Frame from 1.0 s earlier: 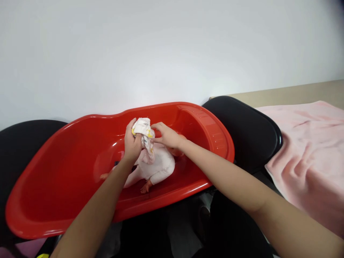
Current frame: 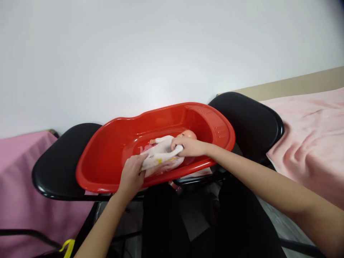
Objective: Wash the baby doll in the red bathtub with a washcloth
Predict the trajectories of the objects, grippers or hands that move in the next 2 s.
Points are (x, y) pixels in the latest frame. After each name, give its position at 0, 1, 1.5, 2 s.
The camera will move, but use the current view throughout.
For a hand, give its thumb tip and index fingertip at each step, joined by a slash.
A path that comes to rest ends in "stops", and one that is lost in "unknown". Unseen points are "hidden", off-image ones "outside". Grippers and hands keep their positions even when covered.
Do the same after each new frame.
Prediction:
white washcloth with yellow pattern: (160, 158) (165, 161) (168, 183) (166, 180)
left hand: (142, 167)/(149, 158) (136, 169)/(140, 162) (147, 185)/(149, 176) (164, 181)/(162, 175)
right hand: (179, 156)/(173, 154) (194, 156)/(186, 158) (192, 189)/(186, 186) (178, 178)/(176, 175)

